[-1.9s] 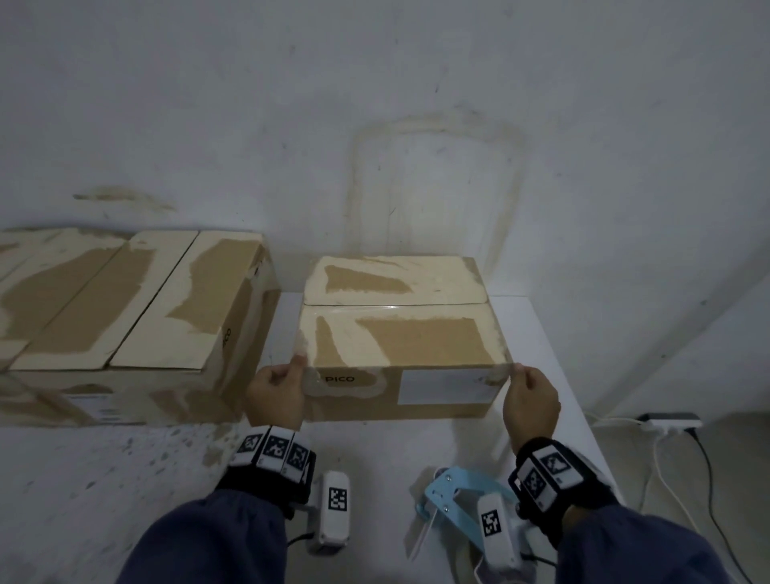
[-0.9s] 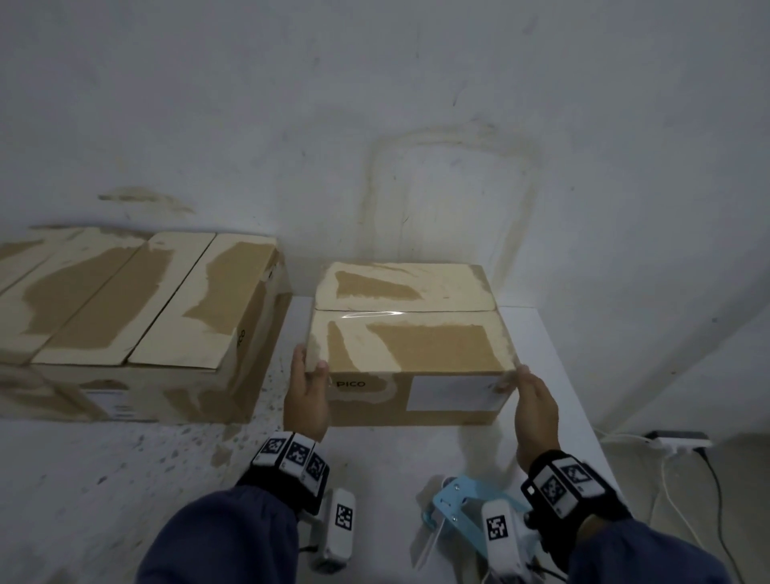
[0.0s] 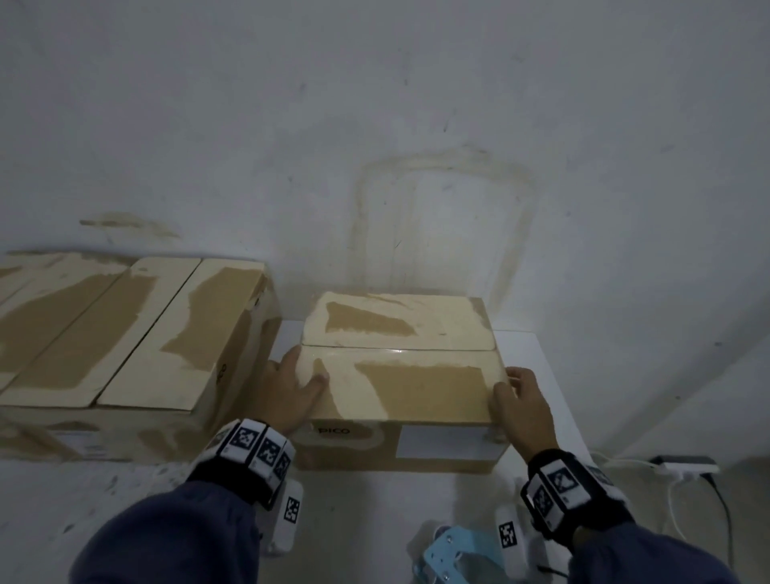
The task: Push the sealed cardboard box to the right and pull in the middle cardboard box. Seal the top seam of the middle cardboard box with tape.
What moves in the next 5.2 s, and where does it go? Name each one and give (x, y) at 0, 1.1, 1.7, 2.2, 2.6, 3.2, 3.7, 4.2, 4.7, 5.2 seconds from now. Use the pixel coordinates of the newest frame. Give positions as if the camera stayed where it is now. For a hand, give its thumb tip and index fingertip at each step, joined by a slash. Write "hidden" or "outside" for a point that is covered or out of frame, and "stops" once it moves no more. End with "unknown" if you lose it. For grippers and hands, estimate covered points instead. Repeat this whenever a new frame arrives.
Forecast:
taped cardboard box: (401, 378) (401, 378) (399, 380) (432, 373) (473, 351) (482, 345) stops
cardboard box with torn patches: (150, 355) (150, 355) (150, 355) (150, 355) (150, 355) (150, 355) (150, 355) (167, 360) (204, 389) (263, 429)
blue tape dispenser: (460, 559) (460, 559) (460, 559) (460, 559) (460, 559) (460, 559) (460, 559) (460, 559) (460, 559) outside
left hand: (327, 368)/(306, 347) (341, 362)/(312, 324) (351, 381)/(322, 328) (394, 428)/(384, 353) (439, 396)/(434, 329) (434, 388)/(429, 329) (196, 413)/(176, 342) (169, 433)/(177, 357) (273, 440)/(260, 381) (350, 482)/(332, 420)
right hand: (497, 384)/(503, 371) (466, 355)/(479, 334) (457, 375)/(461, 366) (454, 441)/(464, 398) (501, 405)/(501, 341) (478, 399)/(473, 343) (217, 430)/(210, 374) (232, 438)/(218, 412) (439, 454)/(422, 422) (518, 544)/(474, 519)

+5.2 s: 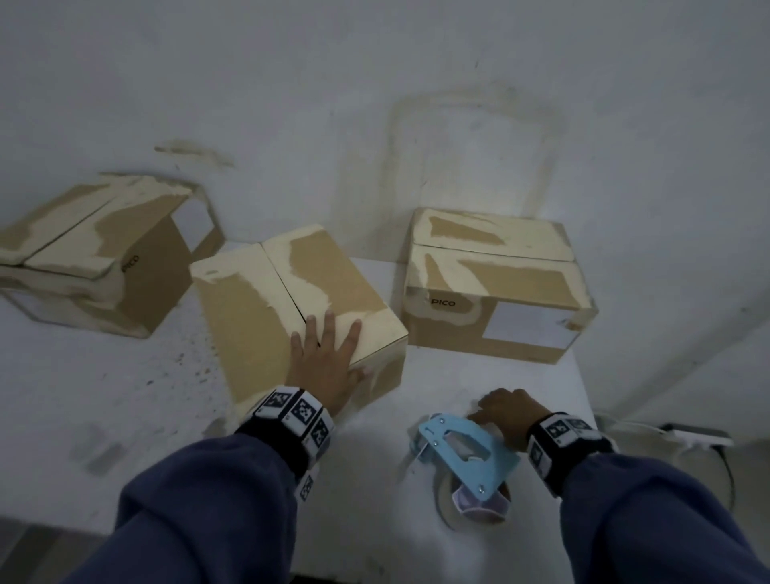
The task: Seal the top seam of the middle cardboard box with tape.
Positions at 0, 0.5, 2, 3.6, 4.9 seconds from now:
cardboard box with torn patches: (298, 323) (269, 285) stops
blue tape dispenser: (469, 464) (436, 380) (283, 207) (248, 224) (295, 287)
left hand: (365, 363)/(354, 316) (350, 347)/(338, 304) (264, 226)/(274, 232) (231, 246)/(235, 249) (247, 247)/(244, 232)
right hand: (502, 436)/(468, 418) (468, 416)/(463, 396) (288, 276)/(289, 266) (269, 283)/(267, 291) (301, 337)/(305, 339)

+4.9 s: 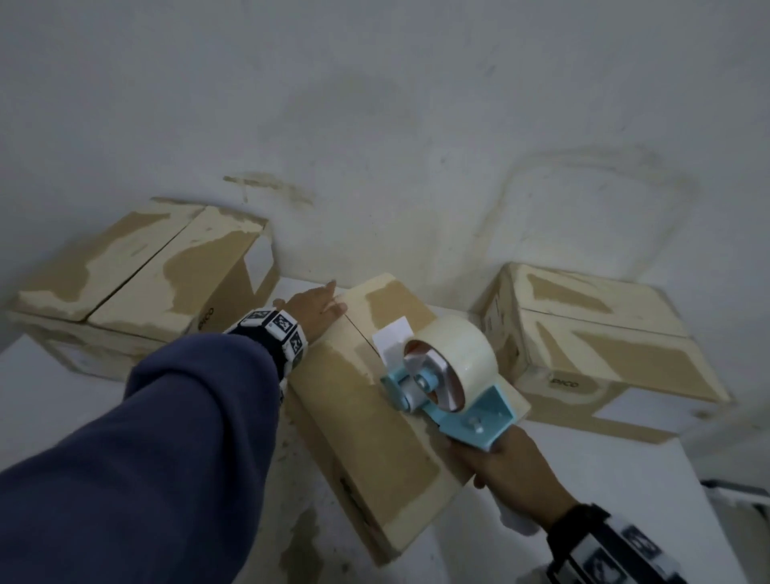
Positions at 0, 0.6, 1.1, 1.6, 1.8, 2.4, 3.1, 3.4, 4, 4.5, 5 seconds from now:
cardboard box with torn patches: (391, 409) (391, 409) (391, 409) (391, 409) (391, 409) (391, 409) (391, 409) (357, 333) (376, 361) (367, 365) (379, 361)
blue tape dispenser: (448, 383) (395, 315) (465, 381) (472, 372) (482, 387) (505, 424) (485, 414) (490, 415) (528, 366) (473, 335) (429, 316)
left hand: (343, 305)/(331, 283) (415, 430)/(352, 342) (412, 418)/(356, 342) (422, 411)/(428, 364) (421, 413)/(425, 370) (432, 388)/(424, 348) (414, 386)/(409, 339) (418, 383)/(409, 340) (400, 438)/(409, 373) (329, 409)/(367, 374) (345, 294)/(376, 336)
right hand: (445, 439)/(446, 440) (389, 369)/(401, 372) (469, 446)/(470, 433) (486, 445)/(490, 436) (500, 465)/(504, 454) (509, 503)/(511, 487) (492, 488)/(498, 479) (498, 492)/(511, 488) (520, 441)/(532, 441) (473, 412)/(481, 406) (422, 390)/(430, 381)

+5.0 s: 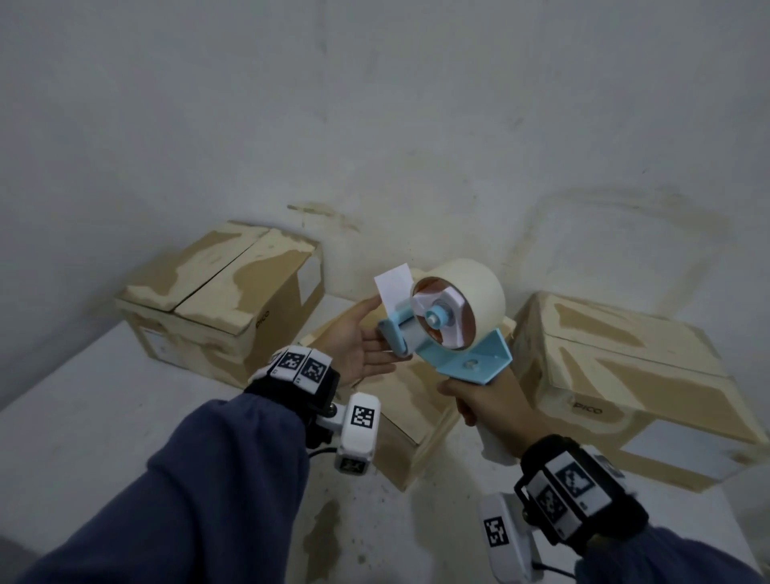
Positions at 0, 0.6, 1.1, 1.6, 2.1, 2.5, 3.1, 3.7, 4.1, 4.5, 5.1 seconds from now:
cardboard box with torn patches: (403, 379) (403, 379) (403, 379) (403, 379) (403, 379) (403, 379) (403, 379) (403, 379) (403, 379) (410, 361) (390, 371)
blue tape dispenser: (451, 323) (416, 346) (406, 361) (395, 376) (392, 371) (426, 404) (478, 449) (519, 470) (493, 456) (487, 453) (523, 401)
left hand: (381, 301)/(405, 341) (309, 316)/(315, 321) unknown
right hand: (442, 388)/(449, 380) (412, 408)/(423, 405) unknown

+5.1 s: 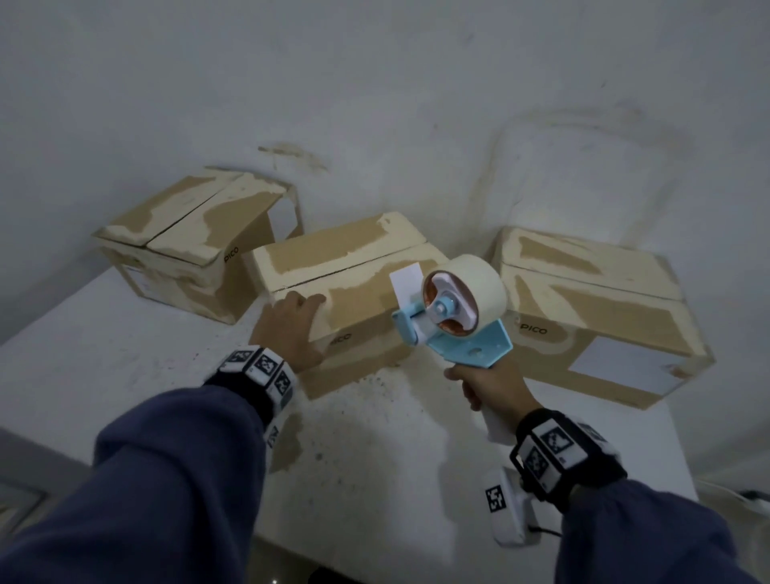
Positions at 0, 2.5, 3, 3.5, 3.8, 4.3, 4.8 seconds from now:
cardboard box with torn patches: (349, 299) (361, 287) stops
blue tape dispenser: (455, 313) hidden hidden (472, 254) (493, 313) (486, 311) (489, 292)
left hand: (332, 346)/(326, 299) (418, 236)/(415, 237) (428, 233)/(420, 240) (429, 254)/(426, 231) (434, 262)/(427, 233) (435, 349)/(455, 278) (445, 331)/(452, 281)

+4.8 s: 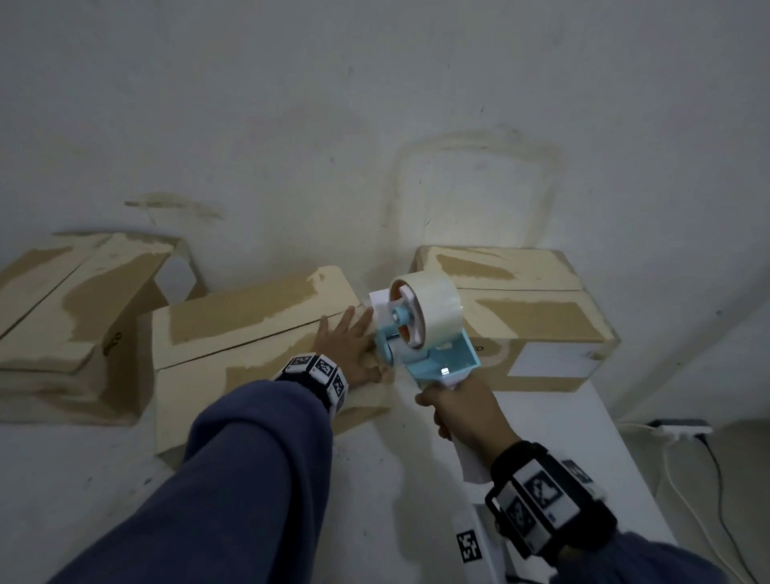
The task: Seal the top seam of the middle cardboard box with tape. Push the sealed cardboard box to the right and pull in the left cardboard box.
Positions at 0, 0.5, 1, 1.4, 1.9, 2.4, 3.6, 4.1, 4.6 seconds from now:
cardboard box with torn patches: (267, 361) (267, 361) (267, 361) (267, 361) (277, 358) (296, 351) (300, 359) (303, 381) (303, 381)
blue tape dispenser: (423, 329) (450, 381) (443, 379) (447, 377) (444, 459) (435, 479) stops
left hand: (387, 374)/(383, 318) (392, 353)/(386, 319) (390, 360)/(386, 320) (393, 358)/(385, 320) (405, 370)/(380, 317) (412, 398)/(395, 326) (224, 375)/(185, 343) (183, 365)/(183, 339) (198, 348)/(200, 317)
right hand: (425, 400)/(426, 393) (439, 446)/(445, 447) (435, 450)/(450, 445) (440, 455)/(457, 454) (484, 511)/(480, 478) (491, 496)/(469, 466) (387, 351)/(399, 329) (402, 361)/(396, 348) (389, 338)/(386, 324)

